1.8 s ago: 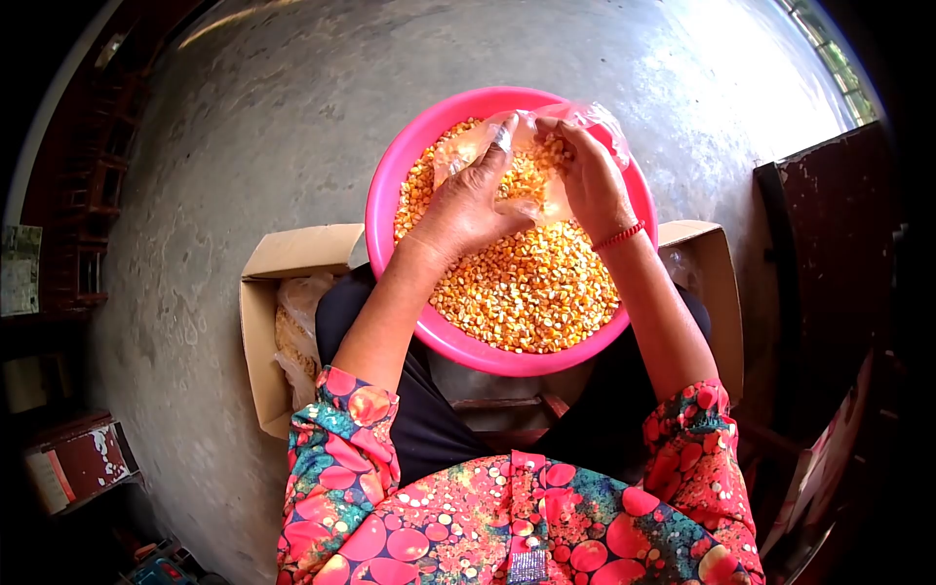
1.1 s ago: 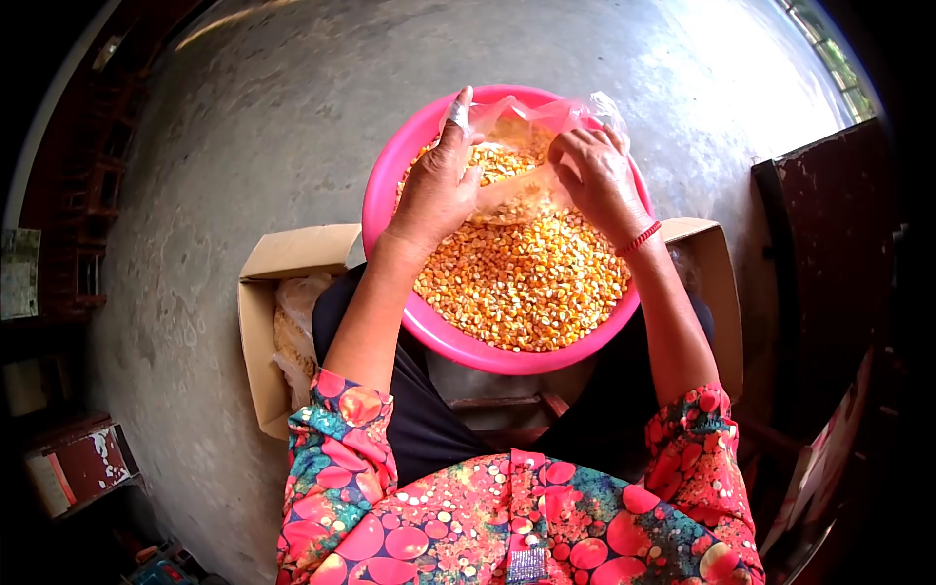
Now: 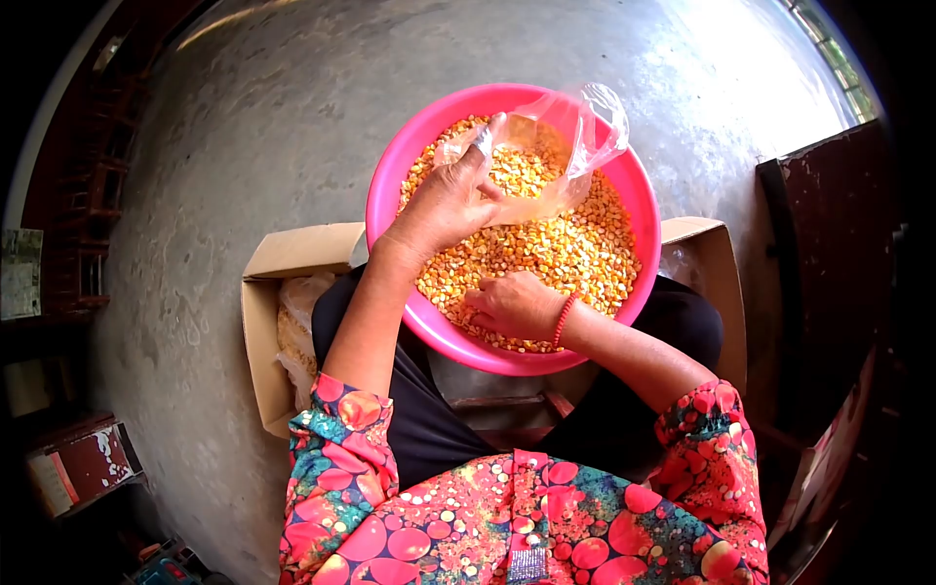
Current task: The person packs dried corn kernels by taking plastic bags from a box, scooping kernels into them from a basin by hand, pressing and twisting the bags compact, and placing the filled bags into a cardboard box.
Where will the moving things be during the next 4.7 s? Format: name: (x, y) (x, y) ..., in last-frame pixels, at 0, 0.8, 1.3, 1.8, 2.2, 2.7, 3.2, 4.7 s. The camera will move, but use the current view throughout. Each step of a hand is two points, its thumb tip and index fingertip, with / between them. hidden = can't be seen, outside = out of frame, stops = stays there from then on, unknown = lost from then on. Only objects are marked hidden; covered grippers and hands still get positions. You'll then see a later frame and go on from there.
clear plastic bag of corn kernels: (534, 161) (530, 156) (522, 169) (522, 164) (514, 164) (519, 168) (514, 177) (539, 232)
handful of corn kernels: (494, 310) (515, 260) (556, 143) hidden hidden hidden hidden hidden
left hand: (495, 202)/(499, 115) (504, 208)/(512, 139) (517, 216)/(512, 122) (508, 202)/(493, 112) (481, 166)/(458, 93) (455, 134)/(442, 88) (416, 146)/(439, 142) (576, 320)/(591, 297)
right hand: (475, 317)/(485, 306) (491, 226)/(498, 265) (566, 111)/(544, 109) (541, 150)/(519, 115) (574, 164)/(565, 158) (603, 144)/(604, 120) (637, 159)/(621, 171) (564, 301)/(553, 284)

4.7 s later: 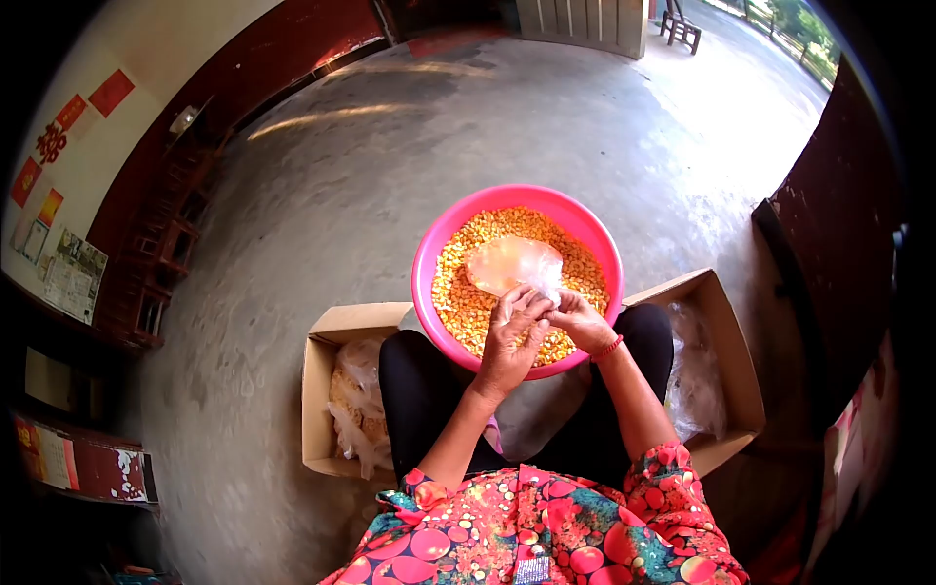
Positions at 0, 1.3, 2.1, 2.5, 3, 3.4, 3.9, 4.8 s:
clear plastic bag of corn kernels: (515, 268) (513, 254) (490, 241) (450, 276) (458, 264) (479, 264) (485, 254) (480, 260)
left hand: (546, 322)/(553, 304) (503, 266)/(501, 259) (518, 273)/(490, 226) (513, 280)/(509, 244) (487, 237)/(494, 225) (505, 250)/(504, 229) (496, 255)/(475, 222) (497, 265)/(501, 256)
right hand: (540, 315)/(532, 306) (528, 286)/(531, 227) (491, 246)/(483, 238) (472, 281)/(448, 258) (501, 280)/(501, 233) (483, 291)/(477, 264) (490, 245)/(487, 238) (484, 259)/(480, 237)

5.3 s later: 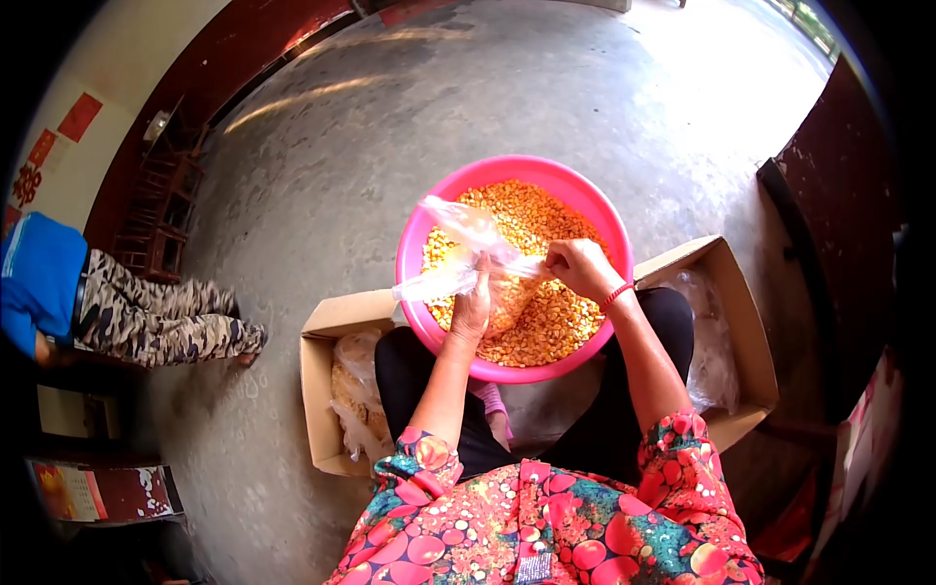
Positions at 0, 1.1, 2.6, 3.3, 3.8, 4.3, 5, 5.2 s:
clear plastic bag of corn kernels: (490, 271) (516, 254) (488, 287) (521, 287) (498, 266) (510, 248) (508, 273) (504, 273)
left hand: (481, 257)/(494, 253) (535, 293)/(501, 236) (478, 262)/(495, 270) (498, 242)/(510, 273) (505, 235)/(514, 238) (523, 308)/(508, 253) (523, 292)/(529, 271) (523, 274)/(527, 263)
right hand: (555, 267)/(555, 263) (508, 259)/(503, 248) (530, 287)/(531, 279) (524, 247)/(492, 272) (501, 315)/(494, 271) (516, 256)/(506, 258) (510, 283)/(498, 287) (518, 287)/(507, 250)

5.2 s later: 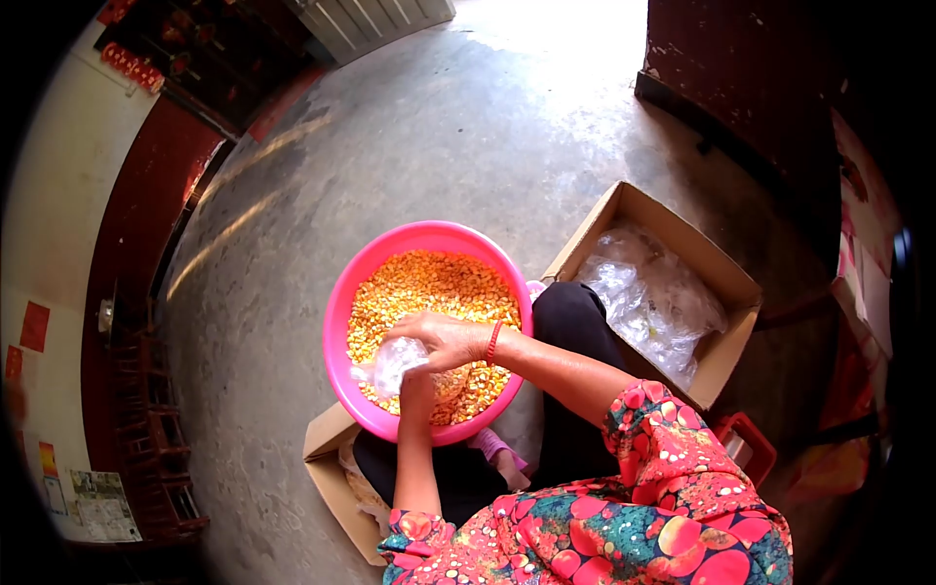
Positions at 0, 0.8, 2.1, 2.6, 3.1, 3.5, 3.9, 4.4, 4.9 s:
left hand: (425, 352)/(428, 338) (385, 342)/(408, 329) (417, 337)/(397, 315) (447, 370)/(428, 343) (451, 371)/(432, 347) (457, 377)/(440, 346) (460, 375)/(425, 333) (454, 370)/(430, 342) (442, 363)/(430, 342)
right hand: (402, 377)/(387, 347) (429, 345)/(420, 323) (414, 357)/(407, 356) (412, 368)/(396, 361) (412, 369)/(391, 362) (411, 367)/(394, 357) (417, 374)/(395, 374) (408, 368)/(388, 362) (409, 383)/(395, 373)

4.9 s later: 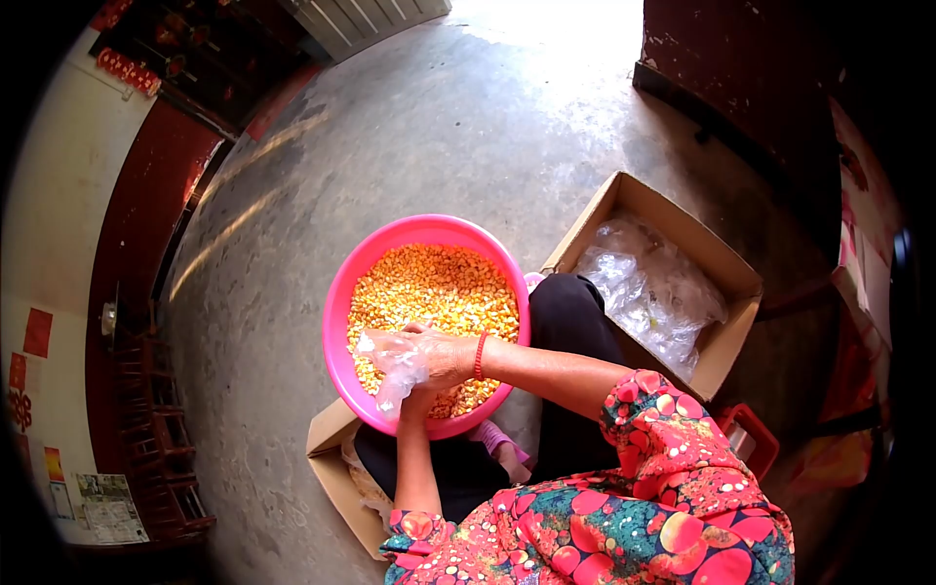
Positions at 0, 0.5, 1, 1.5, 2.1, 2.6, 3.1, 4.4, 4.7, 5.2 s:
clear plastic bag of corn kernels: (401, 373) (406, 357) (382, 364) (376, 371) (393, 338) (401, 371) (412, 346) (397, 369) (401, 371) (382, 365)
left hand: (440, 361)/(428, 340) (407, 347)/(414, 343) (386, 345)/(399, 328) (401, 344)/(392, 319) (453, 362)/(432, 335) (433, 367)/(431, 357) (406, 351)/(408, 341) (347, 348)/(380, 359) (345, 343)/(376, 355) (332, 327)/(355, 345)
right hand: (407, 381)/(393, 371) (396, 304)/(375, 307) (430, 383)/(407, 332) (407, 369)/(400, 359) (419, 344)/(416, 338) (402, 371)/(390, 366) (442, 229)/(428, 243) (393, 328)/(395, 356) (396, 339)/(393, 350) (418, 378)/(384, 349)

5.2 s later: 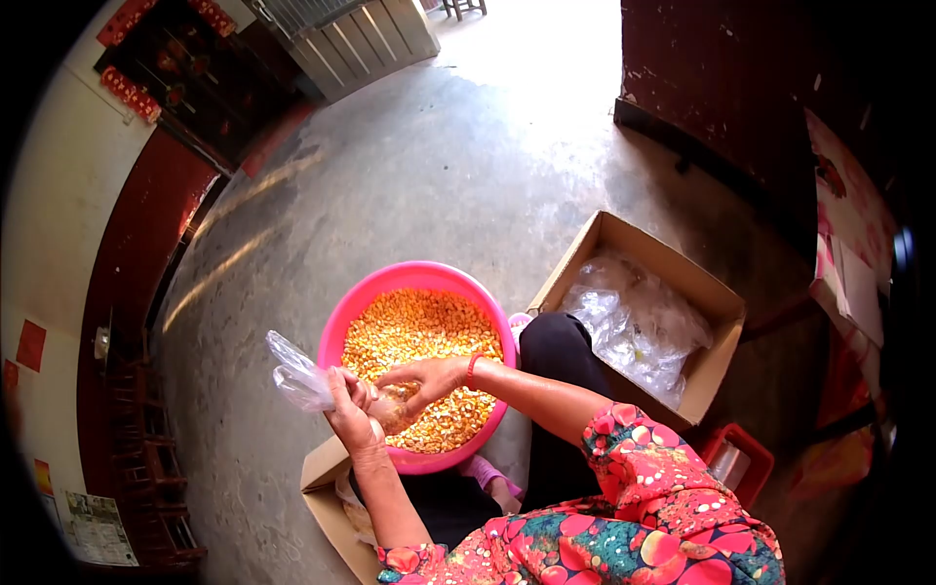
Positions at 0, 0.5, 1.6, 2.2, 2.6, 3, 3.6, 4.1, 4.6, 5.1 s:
clear plastic bag of corn kernels: (374, 405) (386, 383) (421, 380) (416, 399) (324, 499) (344, 572) hidden hidden hidden hidden
left hand: (327, 369)/(349, 386) (367, 367)/(358, 351) (461, 414)/(440, 380) (427, 397)/(416, 376) (309, 498)/(322, 479) (330, 571)/(334, 564) (433, 542)/(436, 538) (441, 549)/(441, 547) (398, 524)/(397, 520) (327, 458)/(314, 445)
right hand: (409, 417)/(376, 390) (390, 394)/(390, 393) (414, 417)/(406, 416) (368, 407)/(386, 420) (396, 357)/(385, 356) (390, 359)/(383, 362) (392, 367)/(388, 370) (394, 354)/(395, 357) (407, 361)/(405, 356) (615, 331)/(611, 327)

